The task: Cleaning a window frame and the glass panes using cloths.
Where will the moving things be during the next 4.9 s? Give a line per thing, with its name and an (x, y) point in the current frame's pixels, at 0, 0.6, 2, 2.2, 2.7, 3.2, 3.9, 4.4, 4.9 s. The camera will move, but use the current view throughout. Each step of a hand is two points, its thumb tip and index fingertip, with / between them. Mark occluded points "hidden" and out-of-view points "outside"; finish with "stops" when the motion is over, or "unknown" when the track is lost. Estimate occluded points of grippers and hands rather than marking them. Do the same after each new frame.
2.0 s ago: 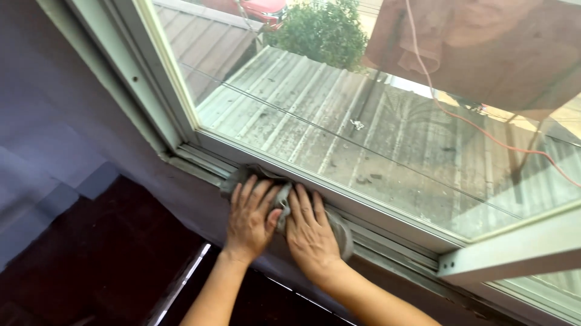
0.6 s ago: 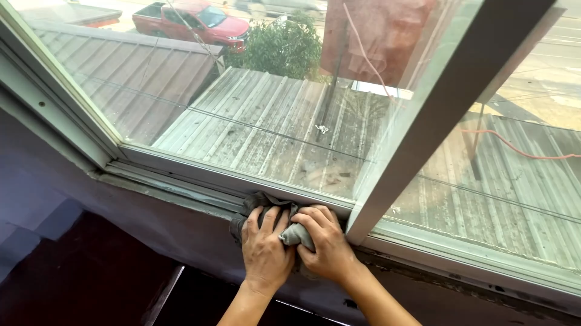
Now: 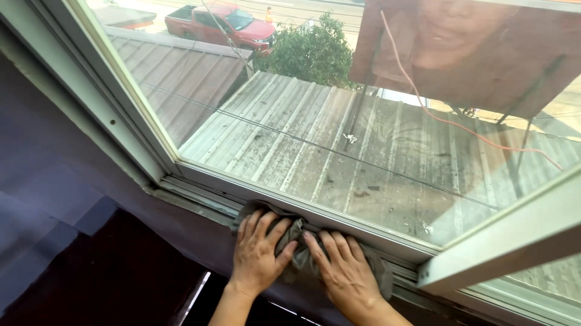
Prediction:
grey cleaning cloth: (263, 222) (183, 208) (301, 250) (267, 239) (201, 206) (195, 201) (307, 240) (289, 235) (187, 213)
grey cleaning cloth: (343, 263) (248, 230) (372, 278) (338, 265) (262, 221) (262, 218) (371, 263) (358, 264) (254, 231)
left hand: (295, 242)/(286, 219) (211, 209)/(202, 198) (337, 267)/(335, 248) (300, 251)/(296, 233) (217, 205)/(227, 194) (217, 197)/(222, 190) (339, 245)/(340, 230) (319, 246)/(321, 230) (206, 214)/(210, 199)
right hand: (324, 268)/(309, 231) (221, 234)/(212, 208) (346, 281)/(342, 253) (312, 270)/(305, 240) (248, 236)/(225, 201) (241, 225)/(218, 196) (343, 268)/(342, 244) (327, 262)/(325, 239) (228, 234)/(211, 211)

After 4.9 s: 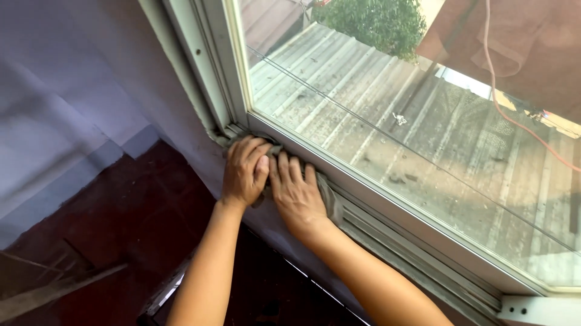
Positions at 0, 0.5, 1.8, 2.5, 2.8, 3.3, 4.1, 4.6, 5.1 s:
grey cleaning cloth: (249, 151) (248, 153) (287, 171) (132, 2) outside (242, 118) (238, 133) (148, 38) (200, 82)
grey cleaning cloth: (307, 188) (308, 192) (349, 220) (274, 162) (288, 172) (284, 169) outside (246, 109) (260, 138)
left hand: (267, 157)/(273, 144) (270, 160)/(273, 146) (314, 183)/(314, 170) (188, 57)/(173, 9) outside (266, 131)/(267, 113) (255, 149)/(260, 136) (179, 66)/(180, 39) unknown
right hand: (281, 184)/(271, 156) (284, 195)/(272, 162) (324, 219)/(321, 187) (257, 172)/(250, 140) (272, 179)/(264, 152) (287, 180)/(285, 152) outside (241, 134)/(223, 111) (251, 163)/(235, 124)

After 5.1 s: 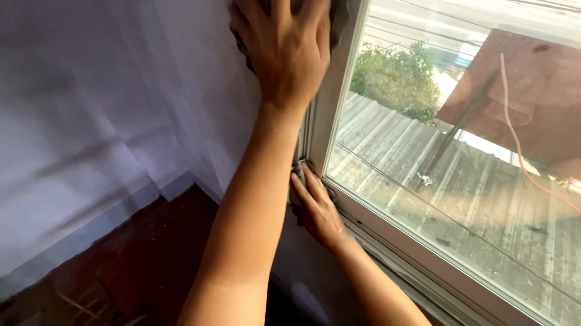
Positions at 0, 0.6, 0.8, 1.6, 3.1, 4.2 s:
grey cleaning cloth: (270, 140) (285, 160) (289, 171) (318, 10) (289, 206) (436, 287)
grey cleaning cloth: (310, 186) (355, 83) (284, 13) (306, 193) (333, 171) outside
right hand: (300, 208)/(292, 174) (326, 98)/(373, 57) (270, 0)/outside (309, 214)/(296, 184) (314, 176)/(304, 161) outside

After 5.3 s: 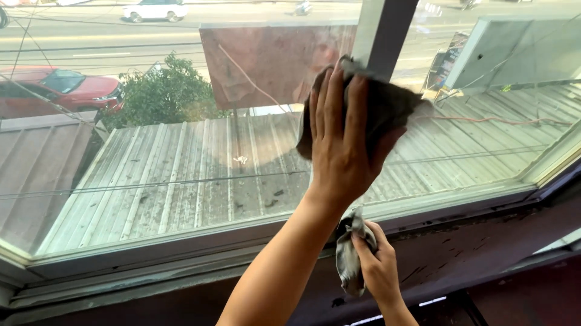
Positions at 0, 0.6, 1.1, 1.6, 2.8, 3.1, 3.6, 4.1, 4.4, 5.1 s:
grey cleaning cloth: (361, 109) (326, 243) (337, 86) (337, 188) (260, 149) (237, 250) (2, 120) (166, 150) (182, 256) outside
grey cleaning cloth: (352, 252) (375, 35) (339, 202) (414, 200) (274, 251) (231, 50) (169, 201) (223, 189) outside (150, 257)
left hand: (397, 131)/(359, 86) (326, 242)/(319, 211) (359, 91)/(322, 32) (361, 192)/(363, 172) (282, 163)/(299, 145) (248, 266)/(261, 253) (17, 163)/(15, 133) (193, 161)/(214, 150) (195, 270)/(210, 256) outside
right hand: (355, 236)/(351, 224) (313, 57)/(403, 1) (320, 220)/(328, 197) (406, 215)/(442, 179) (291, 260)/(274, 250) (234, 92)/(231, 39) (167, 205)/(148, 201) (224, 199)/(207, 193) outside (133, 296)/(134, 287)

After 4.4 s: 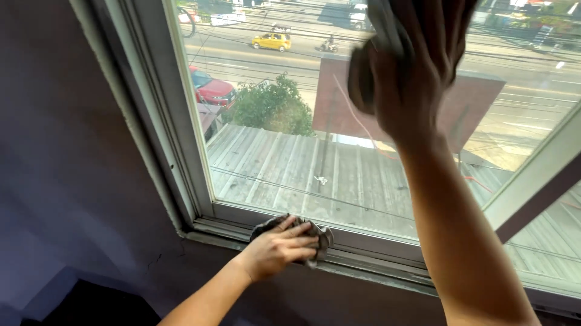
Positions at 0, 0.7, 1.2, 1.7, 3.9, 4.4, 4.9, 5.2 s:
grey cleaning cloth: (292, 239) (233, 34) (253, 191) (254, 257) (453, 152) (390, 293) outside outside
grey cleaning cloth: (390, 54) (274, 229) (337, 99) (244, 158) (422, 291) outside (472, 290) outside
left hand: (299, 255)/(313, 249) (242, 56)/(250, 31) (261, 212)/(275, 198) (224, 262)/(262, 260) (472, 175)/(494, 150) (385, 311)/(418, 308) outside outside
right hand: (374, 51)/(382, 8) (257, 252)/(255, 246) (350, 131)/(339, 128) (238, 145)/(221, 139) (439, 312)/(411, 303) outside (464, 305)/(451, 279) outside/(567, 316)

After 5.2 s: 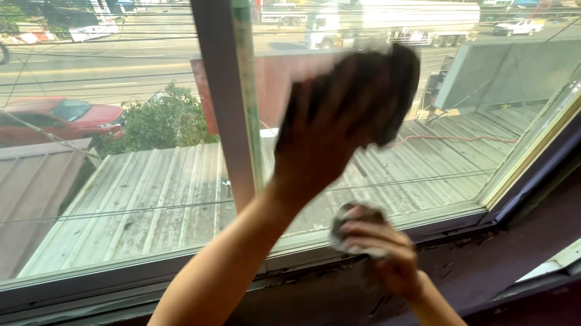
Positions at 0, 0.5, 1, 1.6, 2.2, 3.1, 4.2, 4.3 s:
grey cleaning cloth: (359, 100) (366, 260) (403, 38) (432, 251) (512, 101) (558, 32) (448, 255) (452, 258)
grey cleaning cloth: (360, 234) (463, 39) (379, 244) outside (468, 230) (489, 200) (506, 215) (508, 214)
left hand: (364, 118)/(395, 91) (355, 271)/(375, 267) (444, 65)/(475, 7) (431, 264)/(462, 264) (517, 120)/(558, 85) outside (446, 270)/(469, 254) (447, 275)/(474, 258)
right hand: (379, 262)/(351, 245) (442, 62)/(467, 11) (373, 265)/(359, 247) outside (474, 222)/(462, 195) (472, 198)/(497, 176) (524, 203)/(517, 196) (525, 203)/(524, 186)

